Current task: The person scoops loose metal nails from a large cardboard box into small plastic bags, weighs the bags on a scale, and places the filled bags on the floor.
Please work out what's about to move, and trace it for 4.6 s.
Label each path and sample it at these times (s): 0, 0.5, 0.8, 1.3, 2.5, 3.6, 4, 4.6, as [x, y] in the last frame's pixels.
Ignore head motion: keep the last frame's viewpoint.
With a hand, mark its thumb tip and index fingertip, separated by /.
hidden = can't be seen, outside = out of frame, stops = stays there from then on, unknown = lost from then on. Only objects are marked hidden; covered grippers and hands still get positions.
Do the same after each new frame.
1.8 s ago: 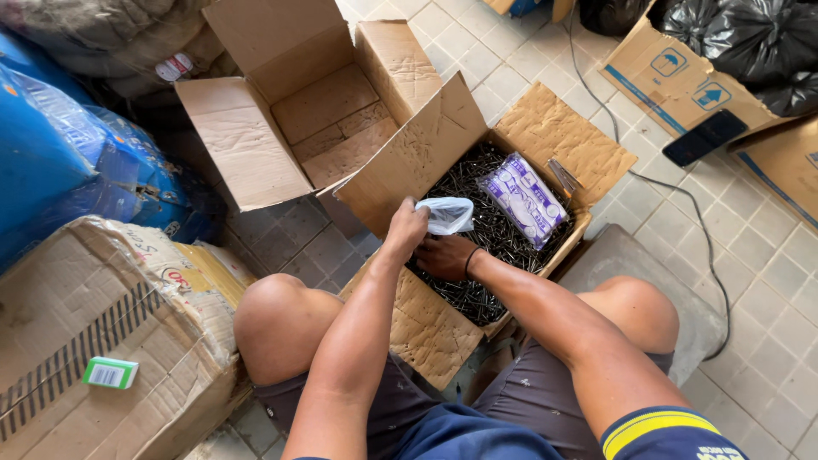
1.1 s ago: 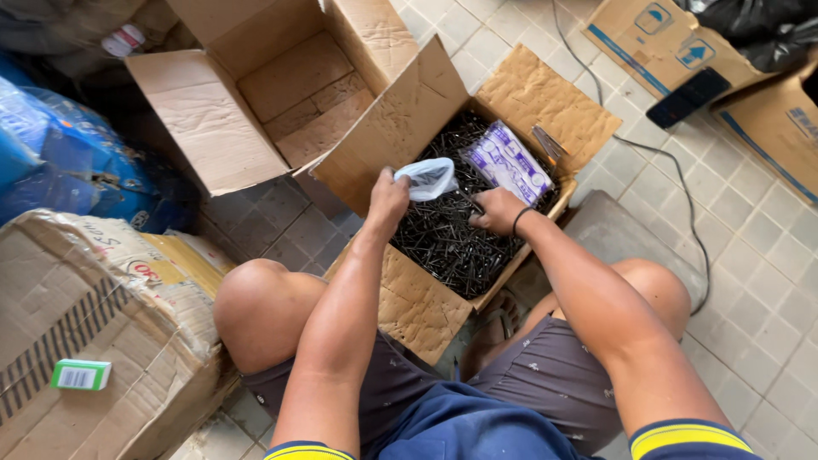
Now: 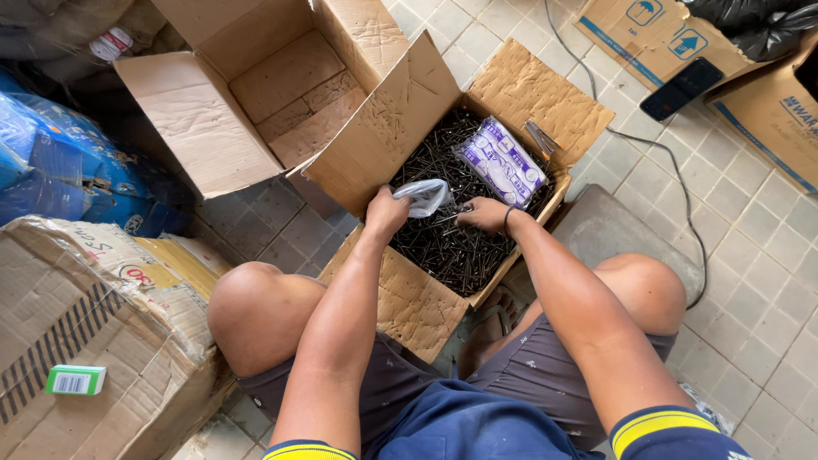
small translucent plastic bag: [423, 197] [427, 198] hidden hidden hidden [401, 198] stops
handful of dark metal nails: [459, 213] [470, 206] [444, 200] [439, 212] [433, 194] [441, 199] [434, 206] [435, 191]
left hand: [415, 200]/[401, 198] [410, 196]/[390, 189] [432, 165]/[447, 174] [438, 160]/[456, 186] [416, 149]/[437, 166] [454, 167]/[469, 183] [406, 148]/[421, 158] [407, 143]/[427, 160]
right hand: [444, 228]/[455, 233] [466, 222]/[468, 220] [432, 221]/[440, 220] [438, 223]/[412, 215] [416, 198]/[423, 210] [419, 233]/[419, 228] [415, 217]/[430, 225] [418, 195]/[427, 208]

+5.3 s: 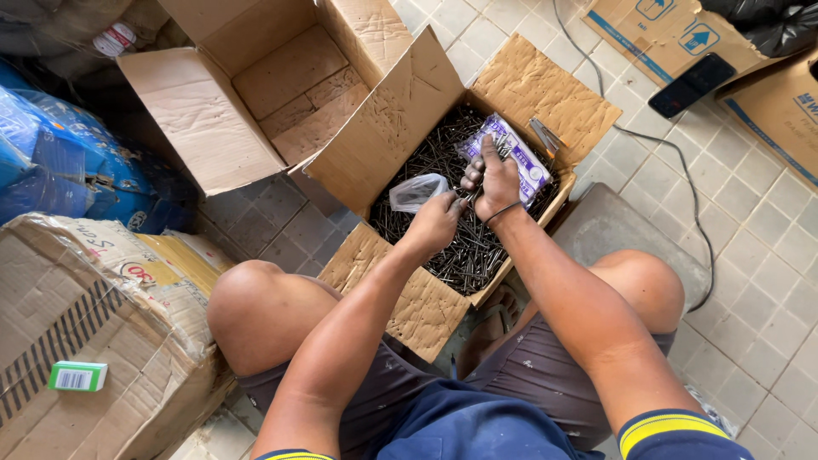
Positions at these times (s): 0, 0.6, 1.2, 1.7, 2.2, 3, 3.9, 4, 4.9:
handful of dark metal nails: [476, 181] [459, 179] [456, 184] [455, 178] [451, 185] [427, 172] [428, 202] stops
left hand: [470, 201]/[471, 215] [455, 192]/[450, 190] [460, 160]/[464, 161] [445, 161]/[441, 155] [416, 156]/[427, 167] [415, 201]/[403, 192] [421, 197]/[419, 198] [422, 193]/[419, 193] [424, 202]/[417, 200]
right hand: [487, 134]/[482, 161] [453, 151]/[450, 171] [427, 194]/[435, 200] [433, 184]/[436, 189] [431, 180]/[433, 189] [411, 183]/[411, 177] [434, 206]/[430, 202] [436, 201]/[434, 201] [432, 205]/[428, 210]

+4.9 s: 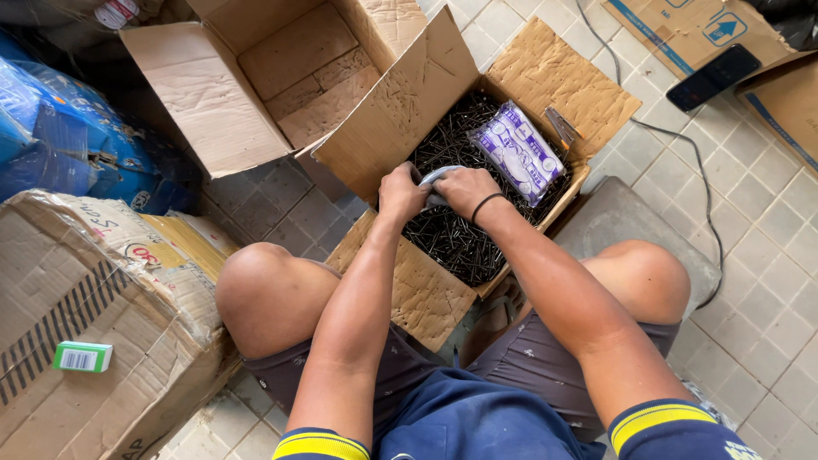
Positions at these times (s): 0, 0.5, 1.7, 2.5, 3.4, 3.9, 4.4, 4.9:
handful of dark metal nails: [436, 193] [434, 194] [438, 179] stops
handful of dark metal nails: hidden hidden hidden hidden hidden [463, 209] [467, 189] [460, 196]
left hand: [431, 189]/[424, 186] [435, 195]/[423, 187] [421, 178]/[414, 176] [424, 180]/[410, 174] [422, 178]/[406, 173] [405, 159]/[398, 160] [470, 161]/[486, 189] [468, 176]/[474, 194]
right hand: [439, 192]/[435, 197] [418, 205]/[426, 202] [444, 179]/[454, 170] [447, 235]/[449, 215] [448, 237]/[438, 236] [452, 225]/[455, 220] [469, 189]/[469, 183] [463, 181]/[464, 173]

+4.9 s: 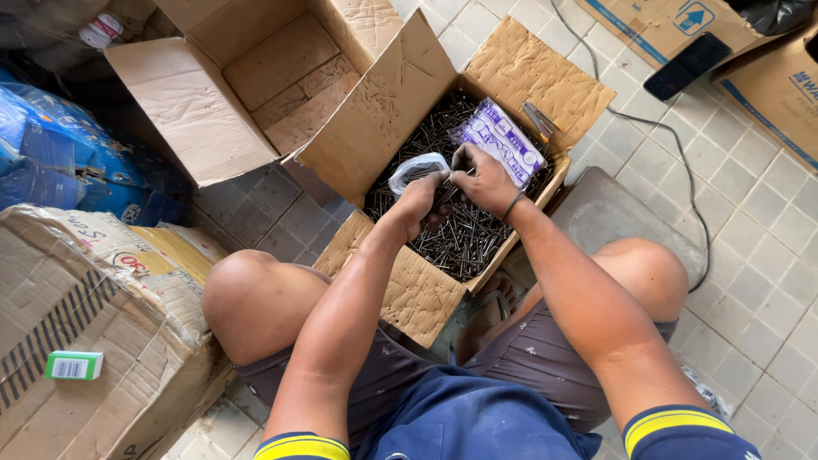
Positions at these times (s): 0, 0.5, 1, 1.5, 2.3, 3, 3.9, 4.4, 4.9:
handful of dark metal nails: [444, 193] [448, 198] [444, 195] [444, 194] [447, 190] [442, 196] [435, 200] [433, 185] [433, 157]
left hand: [451, 173]/[457, 190] [458, 190]/[461, 198] [456, 185]/[454, 187] [449, 172]/[453, 173] [451, 174]/[456, 177] [448, 189]/[454, 194] [427, 174]/[428, 187] [430, 147]/[444, 167] [424, 188]/[394, 188]
right hand: [446, 178]/[446, 170] [450, 171]/[440, 177] [430, 193]/[441, 131] [433, 233]/[426, 143] [429, 216]/[419, 158] [428, 222]/[415, 173] [431, 219]/[436, 221] [414, 202]/[422, 211] [424, 161]/[423, 168]

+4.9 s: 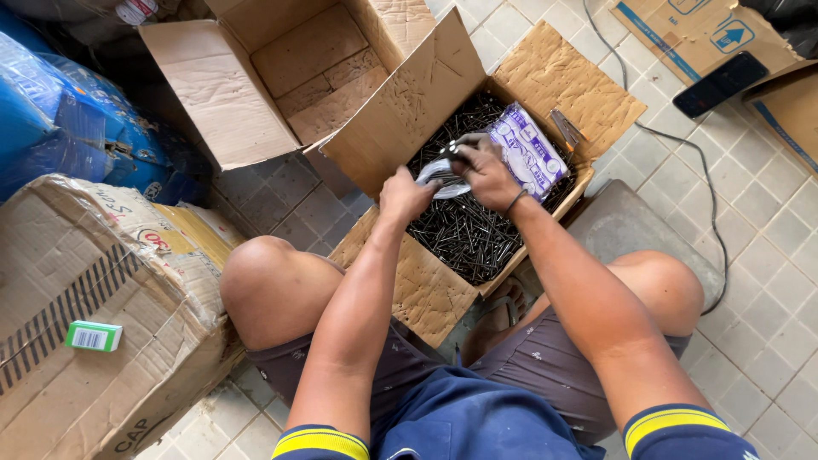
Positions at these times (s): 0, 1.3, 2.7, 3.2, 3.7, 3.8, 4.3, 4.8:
handful of dark metal nails: [456, 157] [446, 186] hidden hidden hidden hidden hidden hidden
left hand: [445, 187]/[414, 186] [430, 188]/[424, 182] [424, 144]/[409, 157] [429, 145]/[420, 157] [428, 148]/[422, 157] [426, 148]/[420, 157] [431, 144]/[426, 152] [466, 148]/[461, 151]
right hand: [448, 160]/[445, 168] [460, 176]/[458, 183] [453, 223]/[477, 208] [459, 208]/[470, 199] [465, 207]/[469, 203] [466, 206]/[470, 202] [478, 201]/[479, 199] [485, 199]/[485, 198]

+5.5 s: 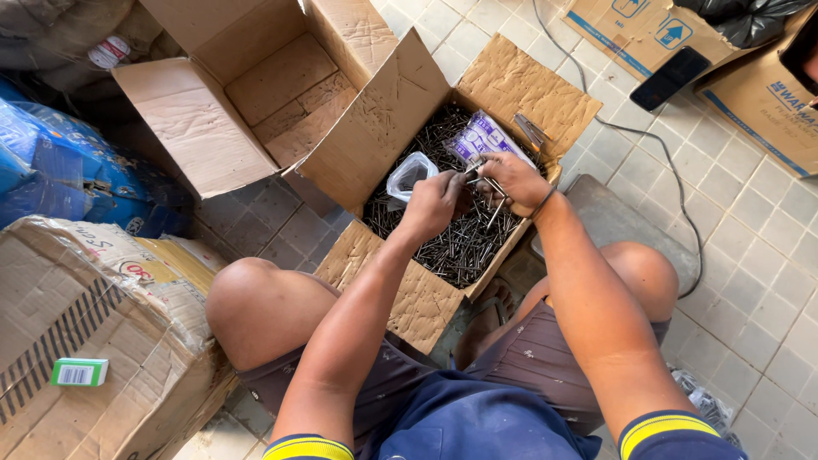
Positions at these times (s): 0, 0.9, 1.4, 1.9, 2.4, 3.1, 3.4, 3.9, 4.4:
handful of dark metal nails: [484, 187] [469, 180] [484, 172] [487, 169] [463, 172] [440, 181] [444, 183] [453, 158] [422, 146]
left hand: [470, 183]/[476, 190] [477, 201]/[471, 193] [487, 191]/[490, 188] [492, 198]/[483, 181] [476, 181]/[450, 189] [439, 151]/[440, 142] [442, 152]/[448, 149] [398, 149]/[399, 143] [415, 197]/[403, 189]
right hand: [475, 172]/[466, 169] [479, 135]/[468, 166] [503, 118]/[489, 146] [501, 121]/[488, 137] [471, 145]/[467, 149] [438, 149]/[432, 176] [436, 151]/[435, 173] [445, 159]/[441, 169] [413, 153]/[406, 149]

